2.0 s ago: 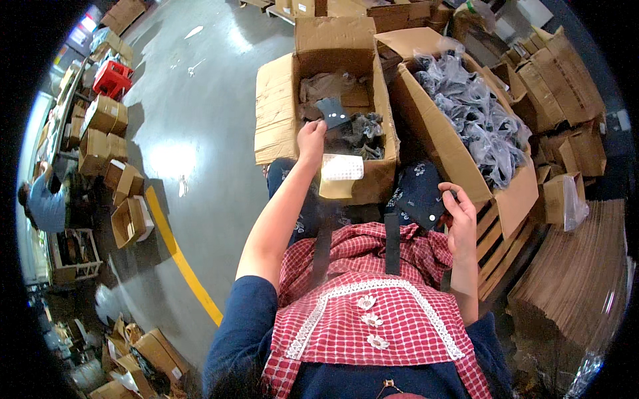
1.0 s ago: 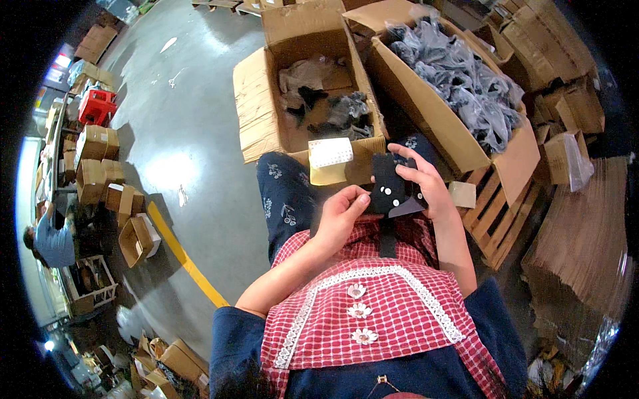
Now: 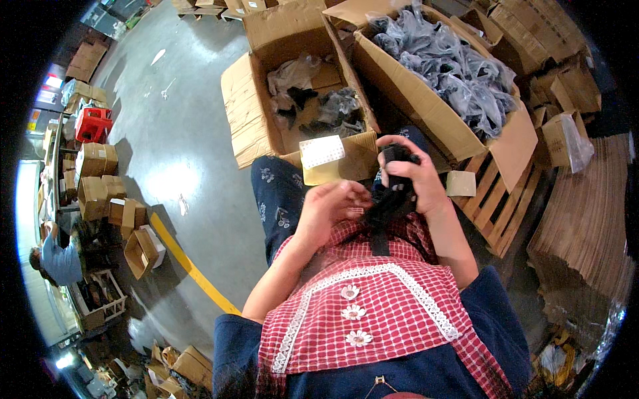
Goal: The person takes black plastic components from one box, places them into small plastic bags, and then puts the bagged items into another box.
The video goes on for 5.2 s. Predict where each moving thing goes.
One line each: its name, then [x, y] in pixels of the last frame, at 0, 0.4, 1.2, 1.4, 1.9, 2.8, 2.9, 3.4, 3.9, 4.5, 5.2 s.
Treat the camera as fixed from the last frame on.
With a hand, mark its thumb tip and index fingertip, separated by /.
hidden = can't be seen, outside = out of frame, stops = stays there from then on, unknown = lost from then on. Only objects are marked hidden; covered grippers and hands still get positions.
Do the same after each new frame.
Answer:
stack of black plastic components: [393, 185] [391, 206] [388, 203] [388, 199] [386, 186] [374, 190] [373, 190] [383, 189] [372, 205] [373, 192] [354, 183]
left hand: [348, 183]/[362, 188] [380, 213]/[391, 213] [371, 202]/[380, 198] [368, 197]/[379, 192] [357, 186]/[363, 171] [353, 188]/[358, 174] [353, 188]/[358, 174] [354, 186]/[362, 179] [358, 187]/[378, 191] [353, 186]/[367, 182] [347, 178]/[360, 178]
right hand: [392, 169]/[381, 146] [421, 183]/[362, 164] [397, 211]/[384, 173] [402, 201]/[396, 170] [411, 170]/[409, 158] [403, 180]/[400, 164] [404, 178]/[401, 162] [433, 170]/[427, 155] [389, 183]/[373, 168] [401, 174]/[396, 164] [410, 196]/[400, 185]

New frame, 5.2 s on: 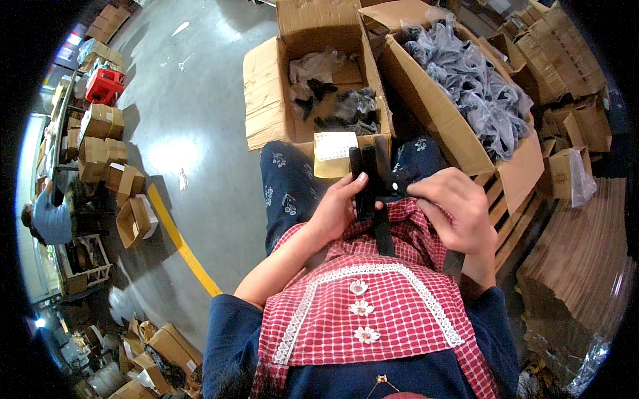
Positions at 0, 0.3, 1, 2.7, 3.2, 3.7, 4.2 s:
stack of black plastic components: [371, 180] [371, 180] [378, 195] [395, 157] [429, 113] [419, 152] [386, 196]
small clear plastic bag: [316, 67] [316, 67] [316, 67] [313, 76] [367, 120] [382, 171] [375, 202]
left hand: [362, 174]/[374, 176] [361, 172]/[371, 173] [376, 218]/[386, 190] [307, 77]/[303, 78] [356, 121]/[349, 117] [366, 134]/[369, 139] [392, 163]/[393, 160]
right hand: [427, 200]/[421, 187] [408, 216]/[398, 205] [389, 189]/[381, 144] [406, 151]/[404, 147] [450, 121]/[456, 110] [438, 164]/[444, 151] [394, 212]/[381, 201]

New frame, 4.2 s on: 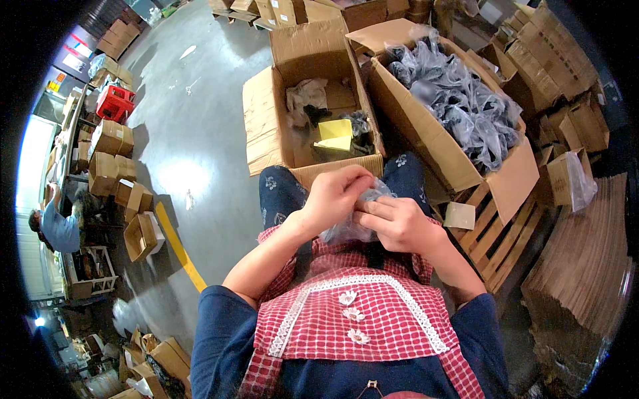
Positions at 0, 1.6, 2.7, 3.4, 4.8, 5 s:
stack of black plastic components: [363, 211] [501, 118] hidden hidden hidden hidden
small clear plastic bag: [354, 217] [508, 112] hidden hidden hidden hidden
sticker sheet with yellow backing: [334, 135] [334, 135] [334, 135] [333, 127] [311, 150] [310, 150]
left hand: [367, 181]/[370, 178] [313, 196]/[311, 184] [322, 197]/[319, 189] [314, 137]/[313, 129] [317, 138]/[316, 141] [317, 138]/[318, 141]
right hand: [373, 227]/[359, 216] [500, 122]/[505, 118] [409, 117]/[402, 109] [343, 124]/[345, 119] [326, 144]/[328, 142] [327, 144]/[329, 143]

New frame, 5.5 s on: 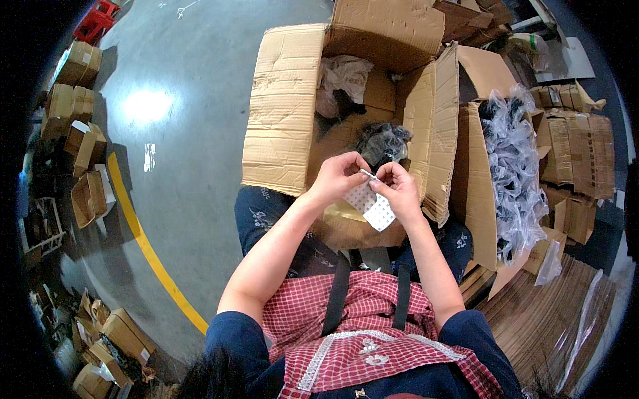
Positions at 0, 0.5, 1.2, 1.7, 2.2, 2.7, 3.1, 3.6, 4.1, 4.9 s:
sticker sheet with yellow backing: [367, 202] [364, 197] [362, 191] [388, 150] [394, 146] stops
clear bag of black parts: [381, 143] [381, 143] [381, 143] [381, 143] [381, 143] [371, 141] [361, 169] [360, 163] [364, 165] [371, 170]
left hand: [367, 177]/[366, 172] [362, 176]/[361, 168] [355, 170]/[353, 157] [316, 137]/[311, 128] [321, 139]/[320, 130] [320, 138]/[323, 128] [345, 147]/[353, 160] [340, 131]/[364, 139] [342, 132]/[368, 141] [350, 146]/[352, 148]
right hand: [371, 182]/[376, 177] [371, 183]/[378, 178] [377, 177]/[381, 170] [410, 147]/[414, 140] [333, 166]/[335, 161] [361, 154]/[354, 146] [374, 166]/[355, 159] [382, 199]/[373, 189] [366, 191]/[369, 162] [382, 183]/[384, 172]

